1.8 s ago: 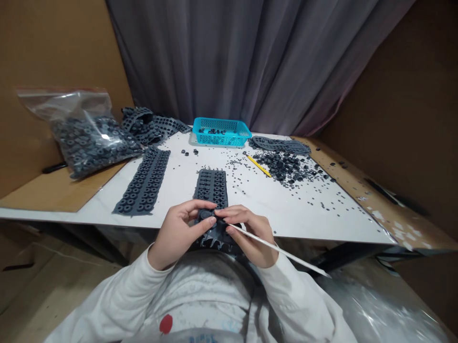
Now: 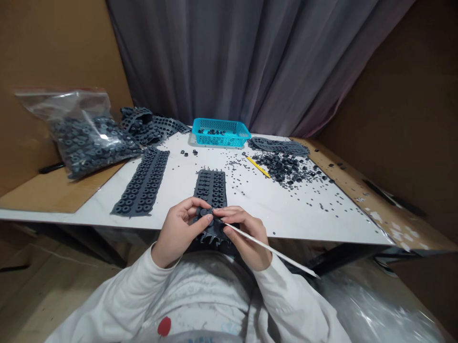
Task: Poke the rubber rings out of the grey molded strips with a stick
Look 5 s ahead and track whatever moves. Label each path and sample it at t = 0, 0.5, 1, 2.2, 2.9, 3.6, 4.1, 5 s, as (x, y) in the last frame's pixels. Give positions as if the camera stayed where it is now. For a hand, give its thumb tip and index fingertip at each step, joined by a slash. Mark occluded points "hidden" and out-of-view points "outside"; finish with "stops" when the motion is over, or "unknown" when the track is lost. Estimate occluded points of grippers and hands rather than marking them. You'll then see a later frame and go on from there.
long white stick: (269, 248) (266, 259) (263, 248) stops

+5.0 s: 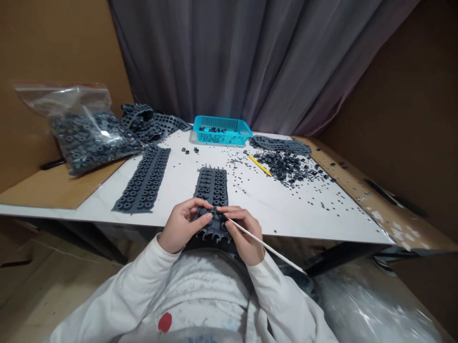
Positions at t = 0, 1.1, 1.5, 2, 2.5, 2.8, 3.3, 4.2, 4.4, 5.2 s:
long white stick: (265, 245) (263, 255) (265, 242) (270, 228) (270, 229) (270, 229) (265, 253) (266, 242) (265, 244) (263, 245)
left hand: (214, 215)/(210, 209) (213, 215)/(208, 213) (211, 220)/(210, 210) (209, 230)/(210, 207) (204, 226)/(212, 203) (208, 226)/(212, 205) (215, 224)/(216, 207) (216, 217)/(216, 208) stops
right hand: (227, 221)/(225, 219) (224, 226)/(222, 223) (231, 218)/(229, 215) (238, 210)/(234, 209) (237, 211)/(234, 210) (237, 211)/(234, 210) (223, 227)/(221, 226) (228, 222)/(227, 221) stops

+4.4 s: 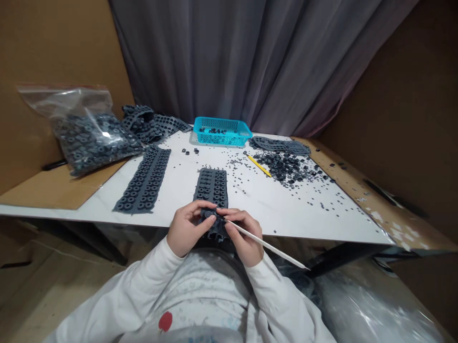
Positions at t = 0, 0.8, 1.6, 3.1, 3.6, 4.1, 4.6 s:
grey molded rubber strip: (213, 206) (213, 204) (213, 204) (211, 215) (212, 213) stops
long white stick: (265, 244) (263, 245) (262, 248) (257, 235) (260, 243) (262, 237) (258, 251)
left hand: (215, 217)/(215, 208) (214, 216)/(213, 207) (213, 214)/(212, 206) (206, 232)/(204, 214) (207, 222)/(203, 211) stops
right hand: (227, 223)/(226, 222) (226, 222)/(224, 221) (226, 222)/(223, 220) (216, 229)/(214, 228) (218, 229)/(216, 228) (221, 225)/(218, 223) (219, 226)/(216, 227)

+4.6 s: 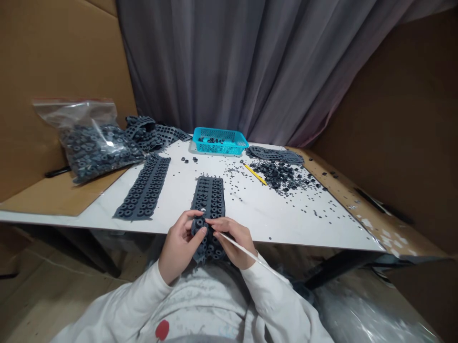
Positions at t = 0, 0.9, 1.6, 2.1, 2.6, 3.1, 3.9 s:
grey molded rubber strip: (209, 217) (211, 218) (211, 213) (213, 192) stops
long white stick: (253, 256) (288, 183) (217, 179) (246, 163) (247, 194) (248, 197) (250, 208)
left hand: (205, 227)/(201, 215) (205, 227)/(202, 210) (206, 217)/(202, 203) (213, 198)/(214, 191) (214, 198)/(212, 192) (214, 196)/(212, 194) (215, 197)/(212, 197)
right hand: (216, 233)/(213, 233) (260, 176)/(260, 179) (220, 173)/(218, 167) (223, 157)/(216, 164) (217, 194)/(219, 195) (218, 197)/(219, 196) (218, 198)/(215, 199)

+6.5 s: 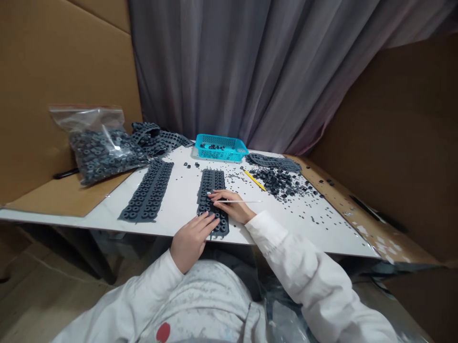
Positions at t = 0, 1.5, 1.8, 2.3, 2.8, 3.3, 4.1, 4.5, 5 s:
long white stick: (240, 202) (238, 193) (239, 198) (245, 185) (236, 192) (235, 193) (244, 180) (236, 247) (234, 257)
left hand: (197, 236)/(219, 221) (197, 236)/(219, 221) (198, 236)/(219, 221) (198, 237)/(219, 221) (199, 235)/(219, 221) (200, 236)/(219, 221) (205, 244)/(214, 240) (195, 240)/(201, 236) (194, 237)/(201, 237)
right hand: (213, 204)/(212, 202) (214, 196)/(212, 196) (213, 199)/(211, 198) (226, 179)/(224, 179) (213, 190)/(212, 190) (213, 191)/(210, 189) (220, 180)/(221, 182) (208, 237)/(205, 236) (203, 237)/(204, 237)

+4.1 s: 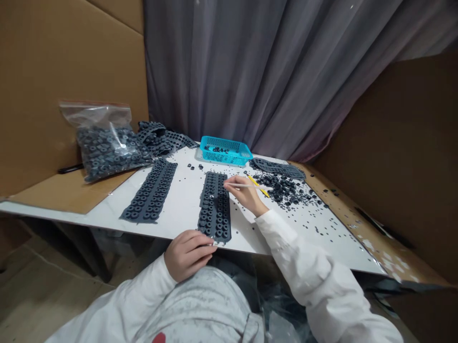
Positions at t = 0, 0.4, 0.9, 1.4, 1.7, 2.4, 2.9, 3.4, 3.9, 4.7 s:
long white stick: (249, 186) (239, 255) (235, 265) (240, 243) (240, 243) (243, 222) (262, 223) (244, 233) (243, 232) (242, 243)
left hand: (206, 249)/(215, 246) (196, 245)/(202, 240) (195, 241)/(202, 241) (194, 241)/(203, 241) (194, 242)/(203, 240) (193, 244)/(204, 241) (197, 229)/(197, 231) (199, 230)/(200, 231) (200, 226)/(199, 229) (201, 227)/(199, 231)
right hand: (224, 184)/(225, 186) (210, 243)/(207, 242) (204, 242)/(205, 241) (211, 229)/(210, 228) (209, 233)/(209, 232) (231, 203)/(228, 205) (229, 211)/(229, 216) (211, 232)/(211, 232) stops

